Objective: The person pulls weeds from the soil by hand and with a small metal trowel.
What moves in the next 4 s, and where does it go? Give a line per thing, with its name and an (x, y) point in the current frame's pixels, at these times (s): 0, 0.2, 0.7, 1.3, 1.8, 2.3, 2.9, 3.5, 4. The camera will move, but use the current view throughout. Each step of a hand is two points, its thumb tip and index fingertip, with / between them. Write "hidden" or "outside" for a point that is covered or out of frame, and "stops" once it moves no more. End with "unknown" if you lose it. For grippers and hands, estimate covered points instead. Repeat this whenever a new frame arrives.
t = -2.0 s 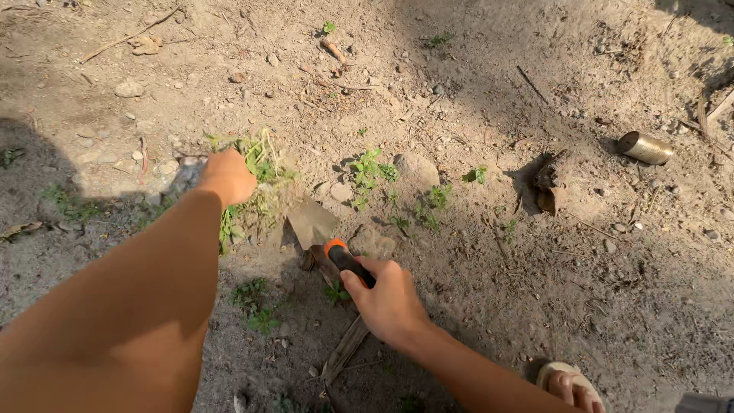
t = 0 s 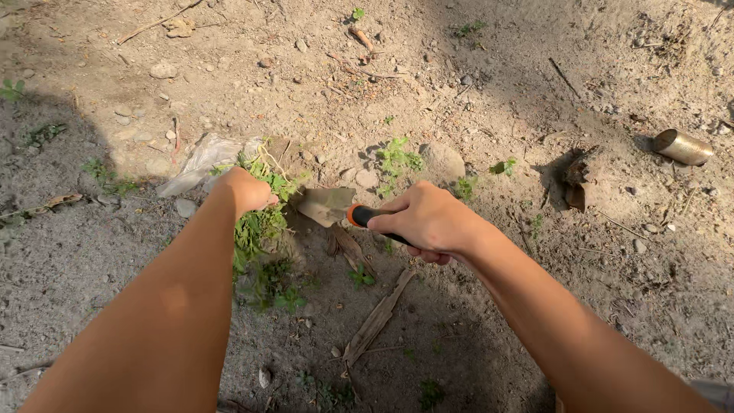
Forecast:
metal trowel with black and orange handle: (351, 215) (344, 240) (414, 157) (354, 239) (386, 212) (467, 179) (437, 203) (465, 185) (482, 169)
bunch of leafy green weeds: (258, 212) (256, 220) (249, 212) (205, 198) (270, 172) (345, 158) (369, 168) (360, 150) (368, 153)
left hand: (269, 200)/(244, 203) (270, 198)/(244, 198) (260, 190)/(244, 197) (208, 169)/(197, 175) (270, 137)/(258, 136) (360, 132)/(333, 133) (366, 150)/(358, 149) (371, 113)/(358, 123) (384, 135)/(353, 132)
right hand: (363, 226)/(369, 228) (361, 254)/(368, 243) (429, 165)/(448, 188) (370, 271)/(374, 243) (407, 219)/(401, 195) (508, 186)/(505, 187) (453, 232)/(457, 204) (483, 204)/(485, 188) (526, 173)/(524, 171)

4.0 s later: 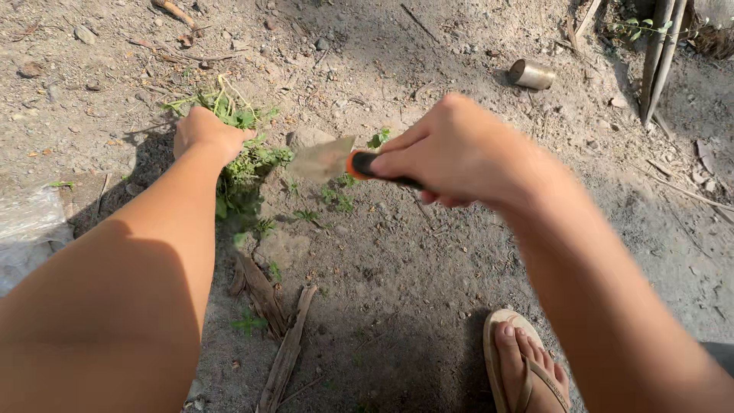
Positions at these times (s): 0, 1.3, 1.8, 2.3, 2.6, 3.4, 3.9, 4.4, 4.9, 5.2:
metal trowel with black and orange handle: (354, 164) (382, 165) (465, 145) (449, 151) (319, 199) (328, 185) (355, 196) (390, 166) (570, 151) (425, 179)
bunch of leafy green weeds: (243, 158) (229, 179) (261, 166) (233, 156) (238, 171) (257, 169) (265, 167) (221, 157) (327, 155) (346, 154)
left hand: (253, 133)/(215, 138) (258, 152)/(216, 146) (274, 158)/(251, 156) (243, 111)/(217, 119) (259, 138)/(222, 133) (270, 138)/(239, 138) (264, 153)/(243, 153) (224, 109)/(209, 116) (357, 136)/(319, 128) (353, 137)/(341, 131)
right hand: (398, 158)/(399, 154) (415, 178)/(414, 163) (531, 153)/(521, 145) (512, 152)/(504, 145) (335, 209)/(337, 198) (337, 201)/(344, 186) (377, 231)/(376, 199) (424, 187)/(422, 168) (652, 152)/(644, 168) (433, 182)/(431, 178)

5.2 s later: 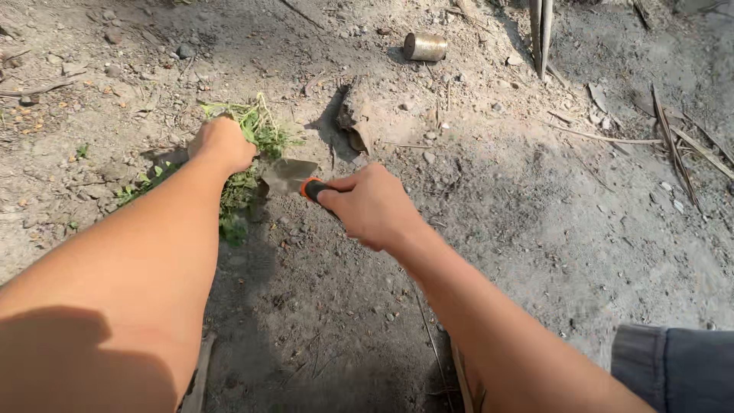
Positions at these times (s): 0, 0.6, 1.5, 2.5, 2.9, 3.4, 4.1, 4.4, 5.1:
metal trowel with black and orange handle: (307, 187) (349, 161) (306, 258) (357, 231) (376, 228) (320, 252) (386, 184) (281, 257) (287, 290)
bunch of leafy green weeds: (244, 170) (180, 156) (206, 210) (185, 195) (188, 237) (208, 228) (175, 225) (120, 235) (78, 389)
left hand: (246, 150)/(231, 146) (189, 104)/(152, 110) (210, 191)/(197, 191) (182, 157)/(170, 168) (232, 209)/(184, 203) (206, 209)/(193, 206) (198, 197)/(150, 195) (136, 186)/(104, 185) (128, 344)/(75, 331)
right hand: (314, 190)/(316, 184) (378, 187)/(372, 162) (330, 280)/(329, 257) (390, 246)/(381, 227) (417, 223)/(408, 213) (348, 266)/(340, 248) (432, 197)/(427, 179) (311, 282)/(304, 247) (336, 278)/(320, 255)

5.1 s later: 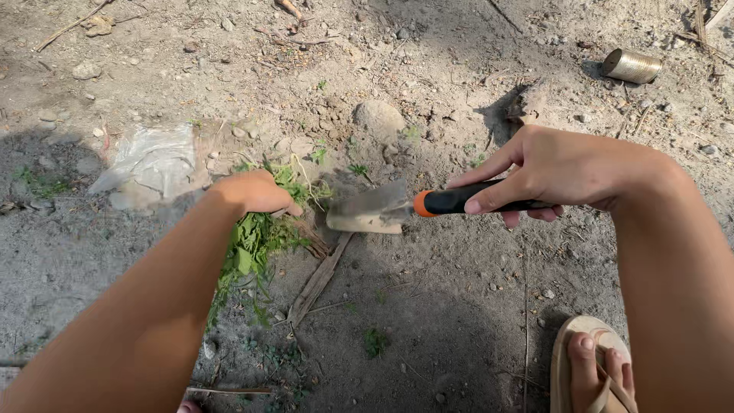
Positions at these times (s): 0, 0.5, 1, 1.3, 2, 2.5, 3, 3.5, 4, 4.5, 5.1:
metal trowel with black and orange handle: (421, 203) (381, 232) (443, 185) (384, 242) (352, 209) (354, 184) (356, 197) (324, 250) (321, 208) (111, 99) outside
bunch of leafy green weeds: (258, 229) (259, 249) (252, 252) (233, 240) (165, 269) (189, 275) (187, 270) (147, 256) (173, 230) (8, 206) outside
left hand: (293, 215)/(268, 196) (276, 231)/(263, 234) (277, 242)/(258, 240) (256, 230)/(242, 226) (202, 242)/(181, 241) (220, 273)/(200, 267) (209, 263)/(199, 258) (182, 240)/(169, 236) (196, 176)/(164, 189) outside outside
right hand: (465, 205)/(455, 190) (415, 235)/(406, 224) (461, 203)/(453, 192) (418, 249)/(404, 234) (395, 212)/(383, 191) (388, 178)/(387, 170) (399, 188)/(392, 174) (359, 253)/(344, 238) (357, 210)/(344, 188) (146, 90)/(157, 74) outside/(4, 109)

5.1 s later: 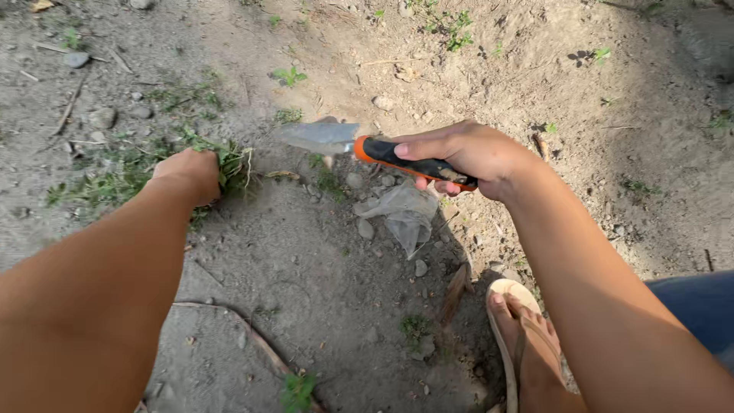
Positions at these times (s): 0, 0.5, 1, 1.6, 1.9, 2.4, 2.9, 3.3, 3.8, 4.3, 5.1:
metal trowel with black and orange handle: (361, 148) (363, 84) (396, 60) (374, 50) (369, 41) (379, 69) (358, 87) (362, 82) (341, 91) (359, 132) (344, 113)
bunch of leafy green weeds: (220, 170) (186, 159) (238, 106) (266, 117) (263, 113) (272, 116) (273, 115) (267, 116) (273, 117) (274, 117) (268, 123)
left hand: (210, 183)/(205, 171) (211, 134)/(167, 122) (246, 71)/(206, 79) (282, 96)/(247, 80) (284, 92)/(245, 76) (288, 94)/(253, 79) (287, 89)/(253, 72) (278, 93)/(246, 76) (278, 93)/(248, 77) (285, 90)/(250, 77) (274, 95)/(238, 81)
right hand: (402, 150)/(391, 149) (397, 80)/(392, 95) (416, 55)/(414, 68) (406, 42)/(400, 54) (403, 35)/(404, 52) (410, 61)/(405, 62) (381, 103)/(373, 89) (382, 105)/(373, 84) (356, 93)/(352, 93) (377, 151)/(375, 142) (354, 133)/(354, 121)

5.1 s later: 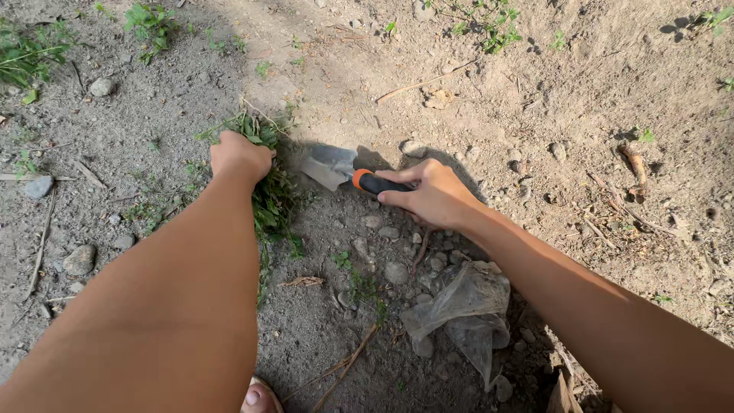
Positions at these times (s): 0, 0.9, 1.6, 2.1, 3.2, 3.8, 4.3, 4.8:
metal trowel with black and orange handle: (359, 179) (364, 189) (407, 158) (646, 18) (565, 76) (563, 19) (525, 65) (503, 79)
bunch of leafy green weeds: (270, 186) (263, 178) (298, 116) (394, 91) (439, 58) (434, 43) (419, 47) (415, 50)
left hand: (270, 154)/(226, 144) (265, 139)/(225, 138) (297, 61)/(260, 60) (401, 47)/(380, 47) (460, 34)/(447, 18) (434, 34)/(431, 16) (444, 33)/(421, 12) (438, 29)/(418, 22)
right hand: (376, 205)/(372, 183) (387, 211)/(379, 186) (436, 183)/(434, 154) (658, 46)/(642, 71) (581, 98)/(576, 125) (599, 29)/(596, 58) (536, 81)/(534, 92) (502, 102)/(509, 105)

